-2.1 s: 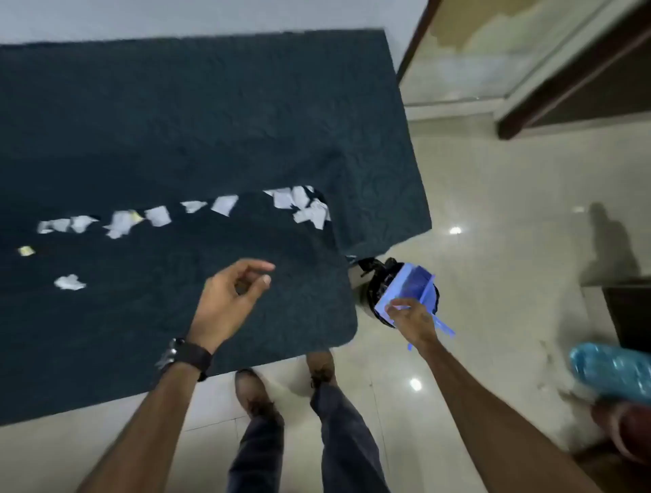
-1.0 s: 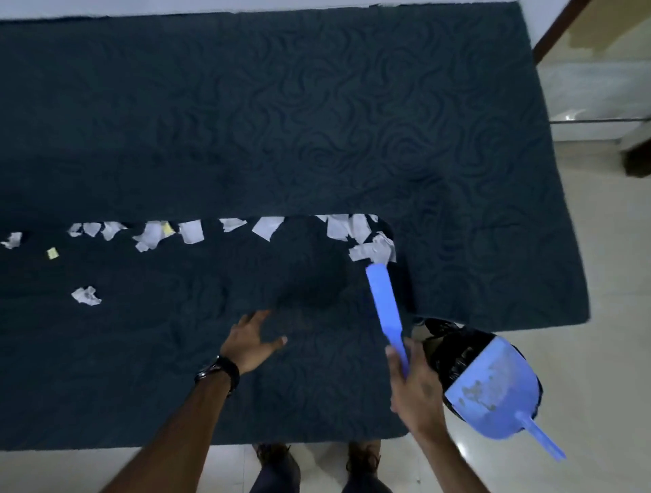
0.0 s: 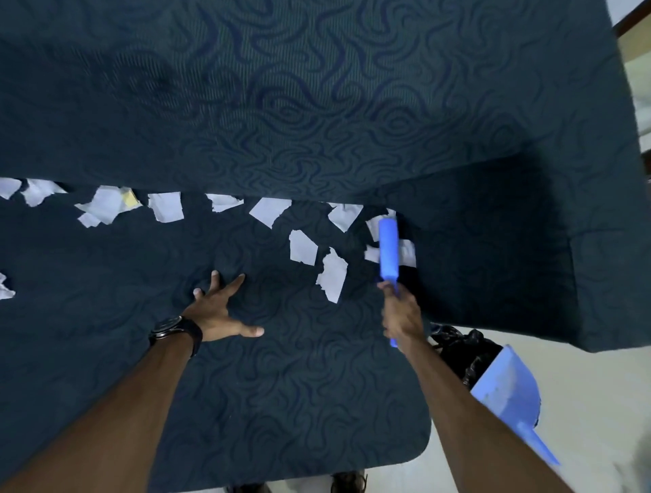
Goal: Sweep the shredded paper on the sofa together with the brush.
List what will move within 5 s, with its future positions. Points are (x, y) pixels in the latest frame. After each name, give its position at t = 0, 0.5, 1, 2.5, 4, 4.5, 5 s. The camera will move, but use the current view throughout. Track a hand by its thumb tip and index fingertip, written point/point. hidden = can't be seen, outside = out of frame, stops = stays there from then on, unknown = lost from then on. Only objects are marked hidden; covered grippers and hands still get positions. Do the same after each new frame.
blue hand brush: (389, 259) (402, 268) (323, 247) (334, 236) (274, 261) (207, 327) (211, 308)
shredded paper scraps: (328, 259) (331, 258) (306, 275) (192, 240) (128, 281) (147, 302) (113, 284)
left hand: (265, 332)/(243, 272) (263, 332)/(242, 272) (263, 331)/(244, 271) (191, 367)/(146, 280) (188, 362)/(144, 284) (182, 359)/(142, 287) (170, 296)/(161, 268)
right hand: (381, 283)/(376, 287) (405, 295)/(399, 315) (338, 274)/(347, 286) (345, 264)/(354, 276) (287, 294)/(292, 313) (227, 359)/(237, 383) (235, 338)/(247, 367)

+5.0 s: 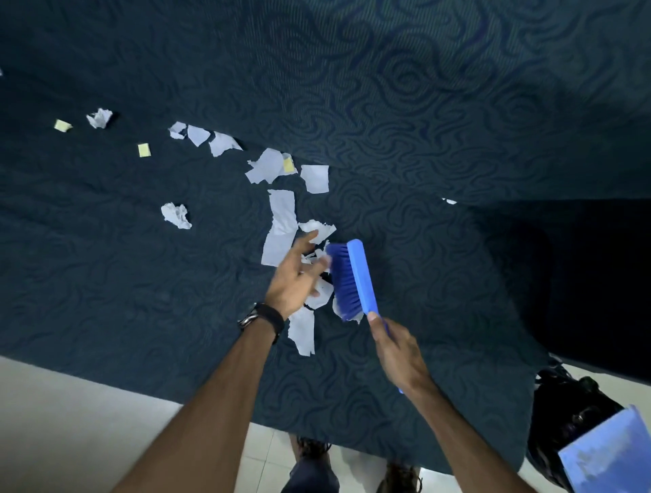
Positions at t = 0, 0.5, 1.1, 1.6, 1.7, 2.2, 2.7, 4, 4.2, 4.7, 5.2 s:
blue hand brush: (356, 282) (374, 276) (488, 239) (429, 240) (449, 243) (399, 241) (498, 258) (305, 223) (325, 198) (282, 225) (262, 199)
shredded paper scraps: (288, 239) (288, 242) (285, 233) (283, 232) (284, 230) (288, 243) (288, 243) (276, 240) (273, 241) (260, 251) (264, 253)
left hand: (326, 261)/(320, 234) (343, 290)/(337, 253) (360, 288)/(348, 230) (356, 282)/(346, 240) (362, 272)/(354, 236) (327, 259)/(337, 229) (474, 205)/(429, 200) (245, 262)/(227, 237) (240, 270)/(224, 237) stops
right hand: (373, 314)/(382, 344) (386, 306)/(387, 337) (477, 262)/(462, 267) (442, 266)/(439, 287) (461, 271)/(457, 291) (395, 267)/(381, 289) (498, 286)/(485, 307) (314, 246)/(320, 262) (336, 226)/(348, 240) (305, 248)/(327, 266) (282, 216)/(303, 233)

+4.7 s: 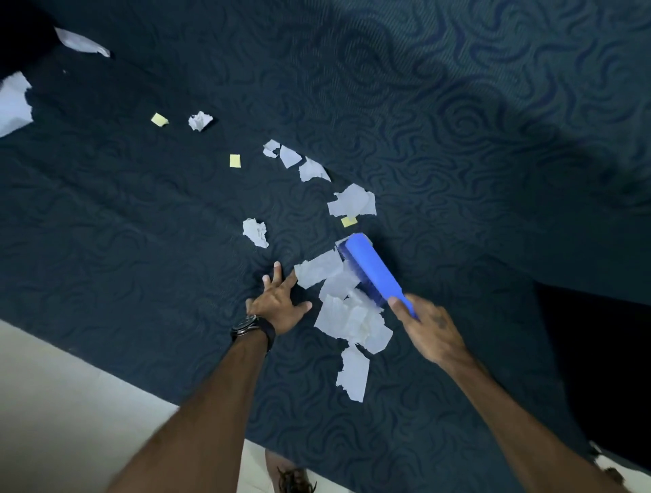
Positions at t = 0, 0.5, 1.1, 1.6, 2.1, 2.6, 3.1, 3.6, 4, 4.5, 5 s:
blue hand brush: (374, 270) (357, 240) (357, 234) (358, 231) (432, 313) (367, 326) (353, 309) (267, 265) (25, 198) outside outside
shredded paper scraps: (343, 290) (345, 291) (338, 298) (336, 301) (334, 304) (296, 304) (296, 305) (302, 300) (302, 300) (302, 300) (297, 279)
left hand: (310, 302)/(297, 265) (310, 301)/(298, 267) (247, 302)/(214, 257) (246, 303)/(215, 254) (251, 300)/(218, 254) (243, 299)/(219, 256) (235, 296)/(219, 255) (141, 280)/(137, 251) outside outside outside
right hand: (396, 299)/(416, 323) (376, 261)/(390, 282) (373, 257)/(383, 278) (369, 254)/(375, 274) (433, 345)/(424, 369) (373, 365)/(372, 390) (363, 343)/(368, 377) (268, 302)/(269, 336) (38, 241)/(63, 259) outside/(16, 169) outside

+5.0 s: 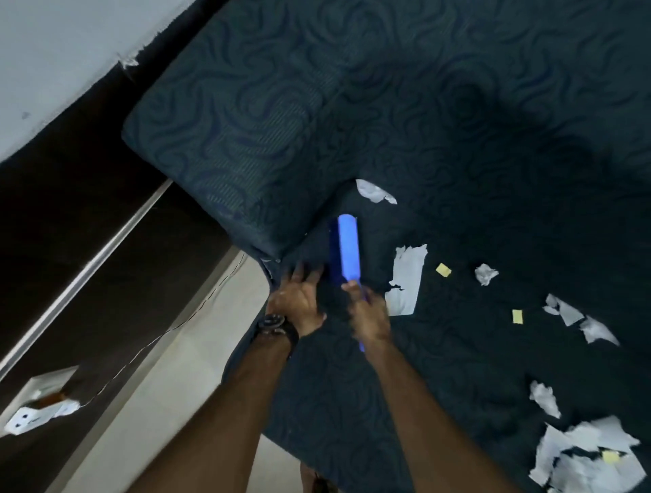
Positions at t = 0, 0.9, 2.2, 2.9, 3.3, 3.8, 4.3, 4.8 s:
blue hand brush: (348, 254) (393, 260) (433, 289) (498, 314) (573, 385) (612, 362) (624, 371) outside
shredded paper scraps: (585, 452) (583, 456) (573, 460) (566, 459) (545, 444) (518, 427) (512, 417) (505, 417)
left hand: (326, 311)/(321, 262) (340, 326)/(336, 259) (351, 316)/(333, 262) (405, 332)/(415, 294) (426, 367)/(429, 325) (473, 427)/(467, 373) (527, 440)/(555, 385) (521, 443)/(476, 364)
right hand: (346, 291)/(341, 297) (399, 294)/(400, 296) (421, 321)/(406, 328) (499, 349)/(481, 356) (570, 418)/(539, 420) outside/(644, 404) outside outside

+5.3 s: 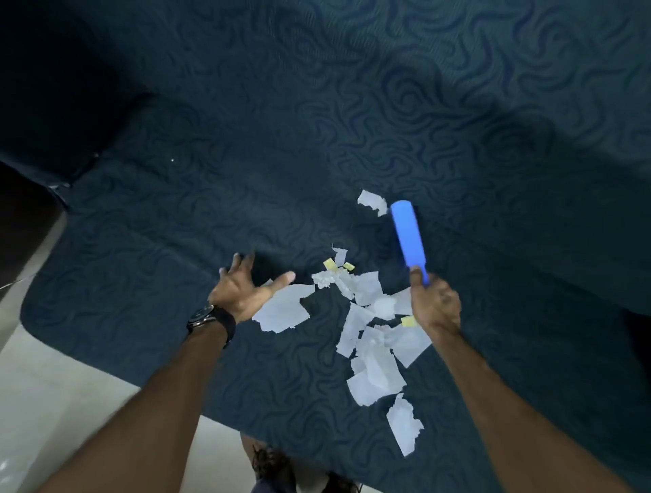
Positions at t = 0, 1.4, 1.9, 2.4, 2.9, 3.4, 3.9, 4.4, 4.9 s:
blue hand brush: (409, 238) (365, 260) (343, 262) (316, 224) (164, 146) (236, 213) (105, 164) (80, 148) (76, 169)
shredded paper scraps: (371, 325) (361, 334) (368, 335) (359, 320) stops
left hand: (294, 274)/(251, 246) (311, 257)/(329, 251) (291, 272)/(295, 234) (267, 256)/(256, 237) (198, 265)/(170, 237) (150, 264)/(122, 234) (150, 268)/(114, 227) (149, 269)/(114, 228) (134, 261)/(113, 231)
right hand: (416, 267)/(417, 284) (382, 284)/(384, 306) (372, 279)/(395, 306) (336, 247)/(348, 273) (190, 158)/(208, 152) (254, 224)/(275, 233) (127, 178)/(145, 191) (76, 175)/(95, 195) (104, 189)/(127, 185)

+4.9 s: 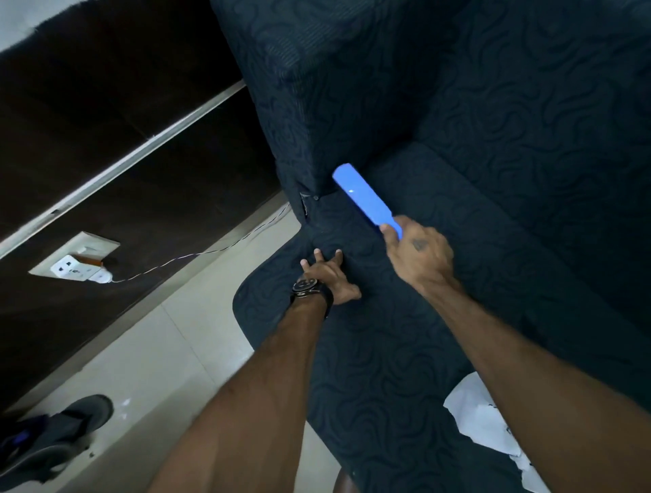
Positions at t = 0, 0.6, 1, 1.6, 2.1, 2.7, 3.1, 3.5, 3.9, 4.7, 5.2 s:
blue hand brush: (365, 199) (443, 252) (445, 254) (443, 250) (561, 340) outside (502, 426) outside (624, 463) outside outside
shredded paper scraps: (480, 419) (480, 419) (480, 419) (480, 419) (533, 471) (498, 447) (519, 439) (504, 449) (497, 437) (488, 463) (489, 446)
left hand: (357, 296)/(339, 254) (402, 188)/(351, 177) (411, 226)/(362, 197) (385, 228)/(386, 199) (470, 388)/(517, 370) (439, 446)/(423, 385) outside/(418, 418) outside/(487, 479) outside/(481, 474) outside/(479, 473) outside/(479, 473)
right hand: (387, 228)/(395, 227) (458, 281)/(450, 287) (462, 284)/(452, 295) (458, 275)/(446, 284) (607, 381)/(600, 383) outside (557, 460)/(546, 449) outside outside outside outside

